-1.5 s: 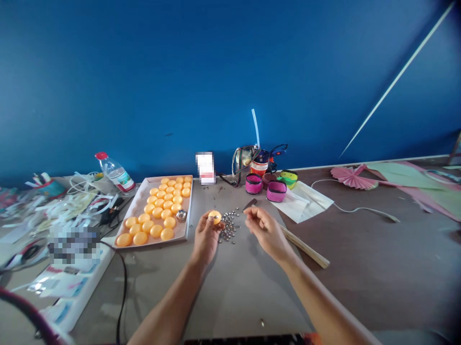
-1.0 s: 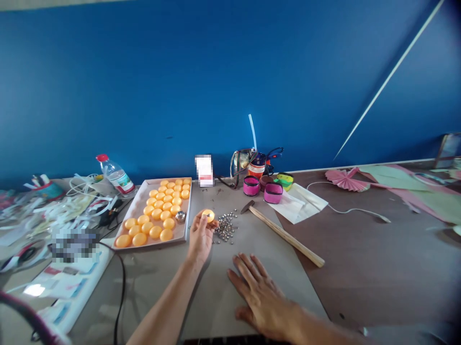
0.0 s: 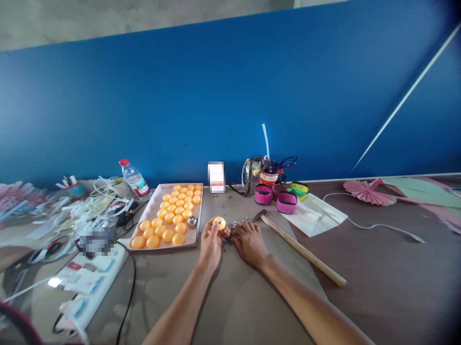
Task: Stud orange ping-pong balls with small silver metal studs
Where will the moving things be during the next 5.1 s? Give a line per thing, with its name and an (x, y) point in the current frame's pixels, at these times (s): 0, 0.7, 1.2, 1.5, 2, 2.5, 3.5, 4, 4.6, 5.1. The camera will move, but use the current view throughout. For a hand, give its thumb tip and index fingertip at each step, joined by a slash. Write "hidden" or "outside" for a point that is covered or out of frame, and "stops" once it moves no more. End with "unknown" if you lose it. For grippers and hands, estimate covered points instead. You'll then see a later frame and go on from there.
orange ping-pong ball with silver studs: (220, 223) (223, 224) (224, 225) (227, 226) (226, 225) (230, 227) stops
left hand: (217, 221)/(219, 220) (220, 222)/(223, 220) (220, 223)/(224, 220) (224, 224)/(228, 221) (223, 224)/(223, 216) (228, 227)/(229, 219) (226, 227)/(230, 220) (224, 225)/(228, 218) (228, 228)/(229, 220) (230, 229)/(230, 222)
right hand: (234, 237)/(234, 231) (243, 231)/(238, 234) (241, 231)/(238, 234) (241, 230)/(239, 234) (243, 224)/(242, 227) (241, 229)/(242, 228) (245, 231)/(245, 230) (245, 230)/(245, 228) (241, 231)/(242, 232) (240, 231)/(241, 232)

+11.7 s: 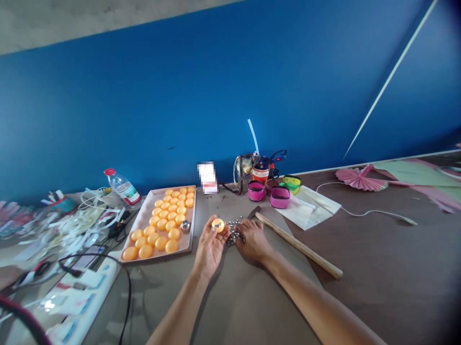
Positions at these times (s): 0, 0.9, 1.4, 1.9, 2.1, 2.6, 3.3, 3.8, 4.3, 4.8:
left hand: (216, 227)/(215, 217) (213, 226)/(215, 219) (216, 228)/(217, 220) (217, 230)/(218, 220) (218, 231)/(219, 221) (219, 229)/(220, 220) (222, 231)/(223, 221) stops

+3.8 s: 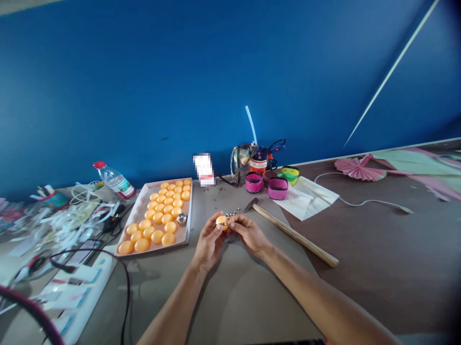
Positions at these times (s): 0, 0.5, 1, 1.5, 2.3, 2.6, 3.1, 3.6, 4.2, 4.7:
right hand: (230, 224)/(232, 226) (231, 225)/(232, 226) (231, 224)/(232, 227) (229, 224)/(231, 227) (229, 224)/(232, 227) (229, 225)/(233, 226) (235, 216)/(233, 218) (239, 225)/(237, 223) (235, 231)/(232, 225) (235, 224)/(233, 227)

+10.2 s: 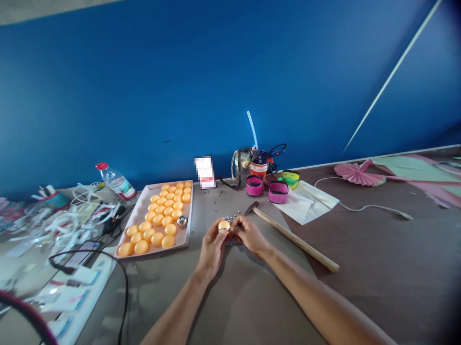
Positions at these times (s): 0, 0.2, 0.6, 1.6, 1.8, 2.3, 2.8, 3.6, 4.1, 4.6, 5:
orange ping-pong ball with silver studs: (224, 226) (222, 224) (219, 224) (212, 224) (212, 225) (209, 221) (211, 220) (215, 222) (221, 225) (225, 226) (226, 226)
left hand: (226, 230)/(225, 220) (221, 226)/(223, 219) (216, 223)/(218, 213) (207, 220)/(216, 217) (207, 220)/(216, 217) (204, 220)/(212, 215) (210, 225)/(207, 214) (214, 225)/(213, 215) (220, 228)/(219, 217) (226, 231)/(224, 220) (227, 231)/(224, 219)
right hand: (229, 228)/(235, 228) (233, 223)/(237, 224) (243, 215)/(242, 214) (239, 224)/(234, 224) (240, 225)/(234, 225) (246, 218)/(241, 217) (245, 222)/(238, 219) (237, 223)/(234, 223) (234, 223)/(234, 224) stops

